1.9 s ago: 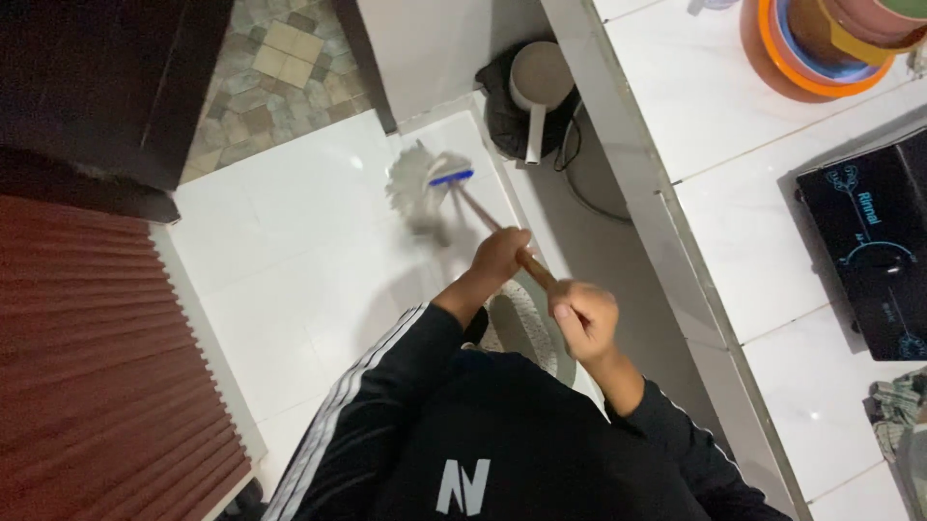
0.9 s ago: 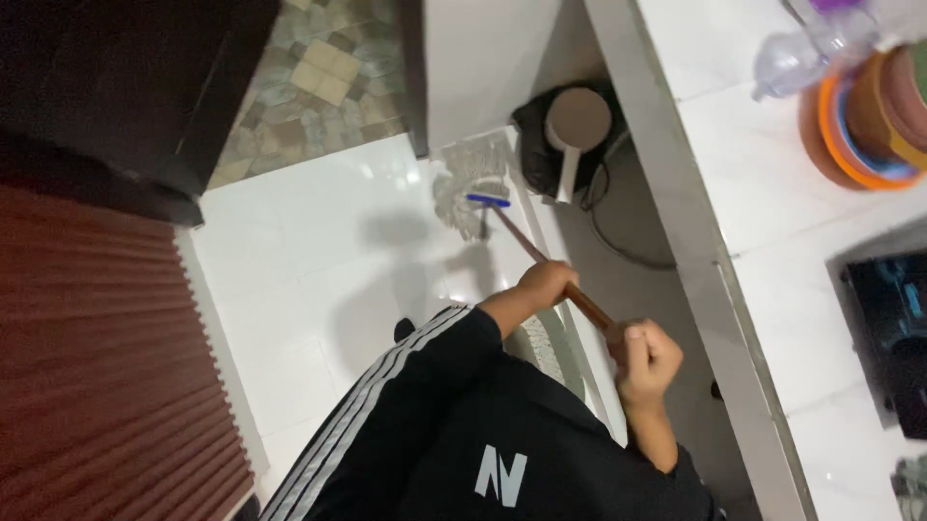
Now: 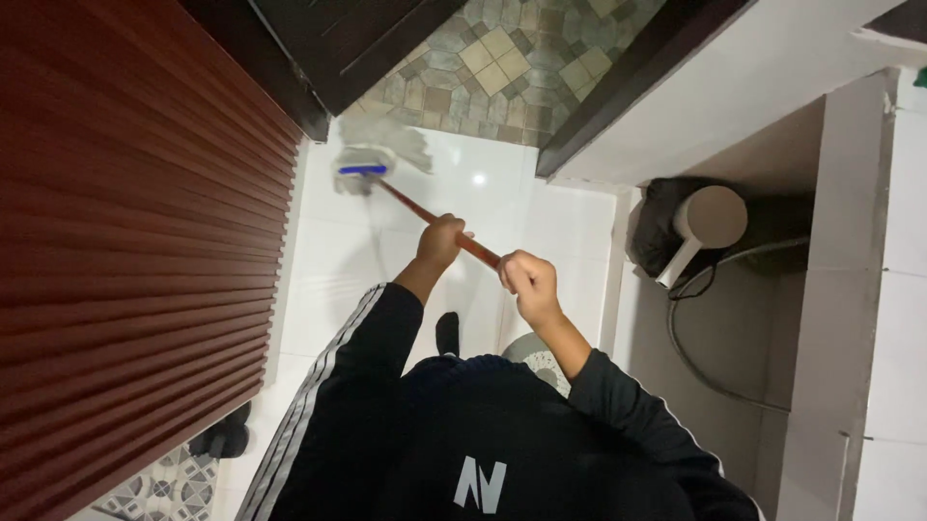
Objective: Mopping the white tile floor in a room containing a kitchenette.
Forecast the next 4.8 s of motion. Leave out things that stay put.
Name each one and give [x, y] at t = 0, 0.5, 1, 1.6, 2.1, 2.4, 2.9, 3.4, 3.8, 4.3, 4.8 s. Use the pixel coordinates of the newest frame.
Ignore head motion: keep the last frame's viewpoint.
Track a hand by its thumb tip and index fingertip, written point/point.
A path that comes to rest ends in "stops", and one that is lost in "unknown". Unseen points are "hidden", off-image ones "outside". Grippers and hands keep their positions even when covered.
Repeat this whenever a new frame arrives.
string mop with wooden handle and blue clamp: [413, 207] [539, 214] [432, 204] [485, 224] [387, 216] [368, 301] [349, 274] [352, 333] [361, 294] [358, 356] [401, 313]
left hand: [474, 234]/[462, 239] [586, 266]/[571, 268] [497, 241]/[490, 249] [550, 273]/[546, 273] [470, 236]/[456, 242] [470, 283]/[457, 292] [435, 277]/[428, 282] [446, 317]/[437, 324] [445, 299]/[435, 304] [457, 359]/[448, 359] [484, 342]/[467, 337]
right hand: [514, 261]/[513, 283] [609, 323]/[602, 344] [537, 296]/[537, 315] [593, 336]/[592, 335] [493, 280]/[493, 289] [518, 299]/[511, 316] [460, 327]/[462, 338] [493, 340]/[493, 351] [483, 338]/[478, 352] [501, 386]/[504, 398] [500, 401]/[500, 414]

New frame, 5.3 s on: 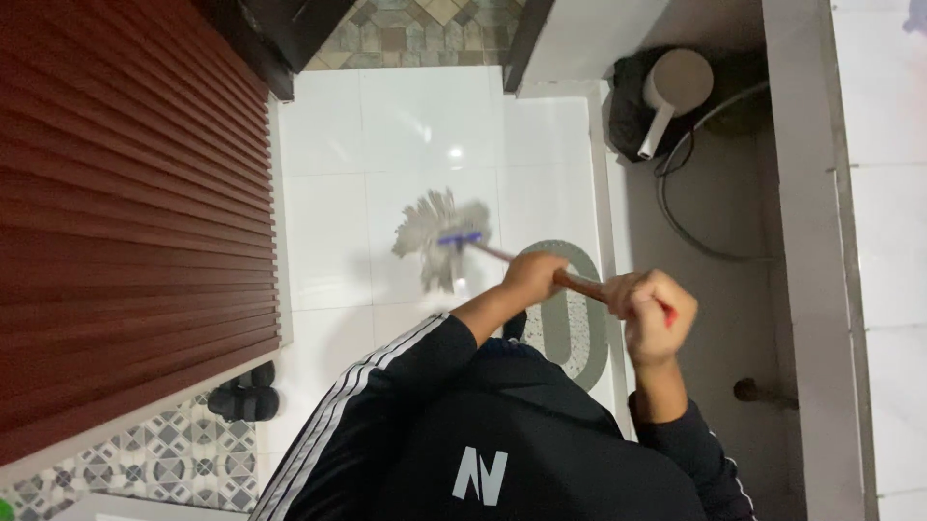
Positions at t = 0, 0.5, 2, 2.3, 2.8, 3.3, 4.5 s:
string mop with wooden handle and blue clamp: [494, 252] [512, 283] [654, 249] [667, 188] [686, 272] [595, 214] [572, 281]
left hand: [561, 288]/[558, 282] [591, 297]/[583, 296] [688, 301]/[697, 296] [679, 255]/[681, 248] [737, 354]/[734, 345] [653, 261]/[645, 259] [648, 331]/[644, 323]
right hand: [637, 290]/[637, 310] [705, 291]/[704, 315] [842, 339]/[829, 356] [775, 300]/[766, 313] [896, 413]/[878, 424] [772, 297]/[763, 306] [777, 407]/[761, 414]

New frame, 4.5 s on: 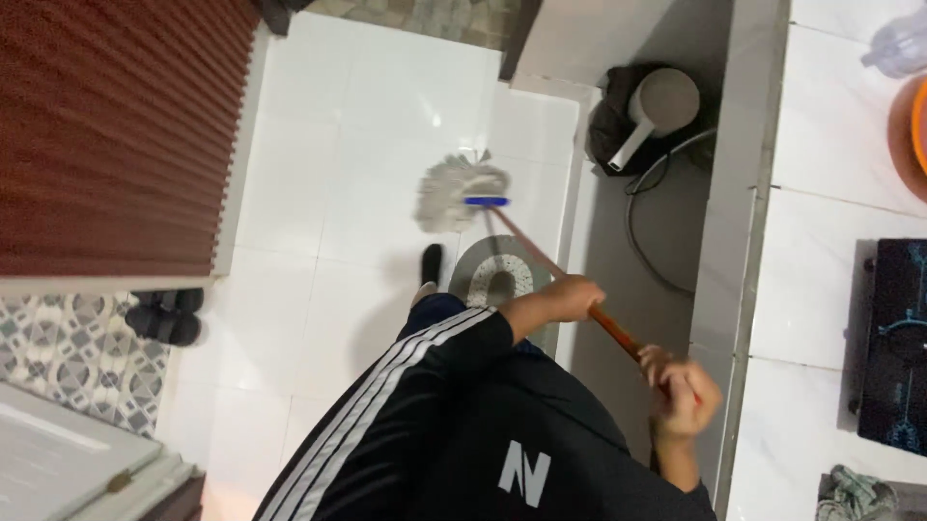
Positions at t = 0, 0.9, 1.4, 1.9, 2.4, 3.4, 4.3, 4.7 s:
string mop with wooden handle and blue clamp: [526, 242] [284, 256] [204, 398] [153, 461] [144, 434] [224, 395] [277, 375] [280, 457]
left hand: [591, 317]/[590, 308] [397, 270]/[396, 268] [350, 349]/[346, 352] [283, 384]/[287, 384] [279, 369]/[280, 369] [344, 351]/[338, 351] [393, 342]/[393, 341] [399, 397]/[393, 398]
right hand: [677, 376]/[662, 383] [411, 312]/[406, 323] [359, 351]/[358, 366] [250, 371]/[258, 386] [253, 374]/[253, 389] [339, 373]/[343, 386] [394, 403]/[393, 412] [397, 399]/[396, 414]

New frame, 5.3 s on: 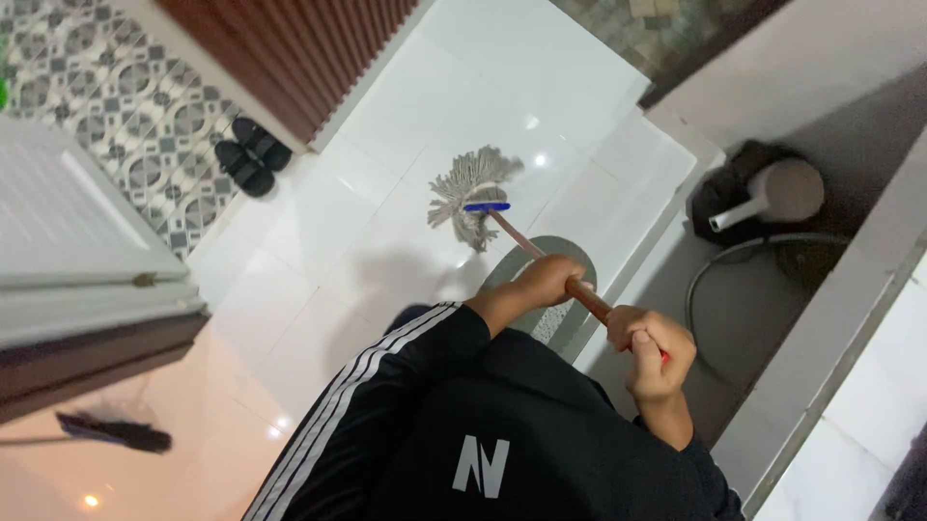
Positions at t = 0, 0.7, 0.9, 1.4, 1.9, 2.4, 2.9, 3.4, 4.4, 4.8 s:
string mop with wooden handle and blue clamp: [517, 237] [556, 294] [558, 308] [564, 381] [544, 438] outside outside outside [472, 422] [454, 397]
left hand: [593, 289]/[567, 284] [554, 382]/[558, 380] [548, 396]/[548, 395] [526, 457]/[525, 451] [500, 504]/[496, 495] outside outside outside [446, 487]/[446, 474] [446, 492]/[444, 471]
right hand: [640, 326]/[623, 342] [628, 478]/[603, 484] [605, 506]/[581, 505] outside outside outside outside outside outside outside

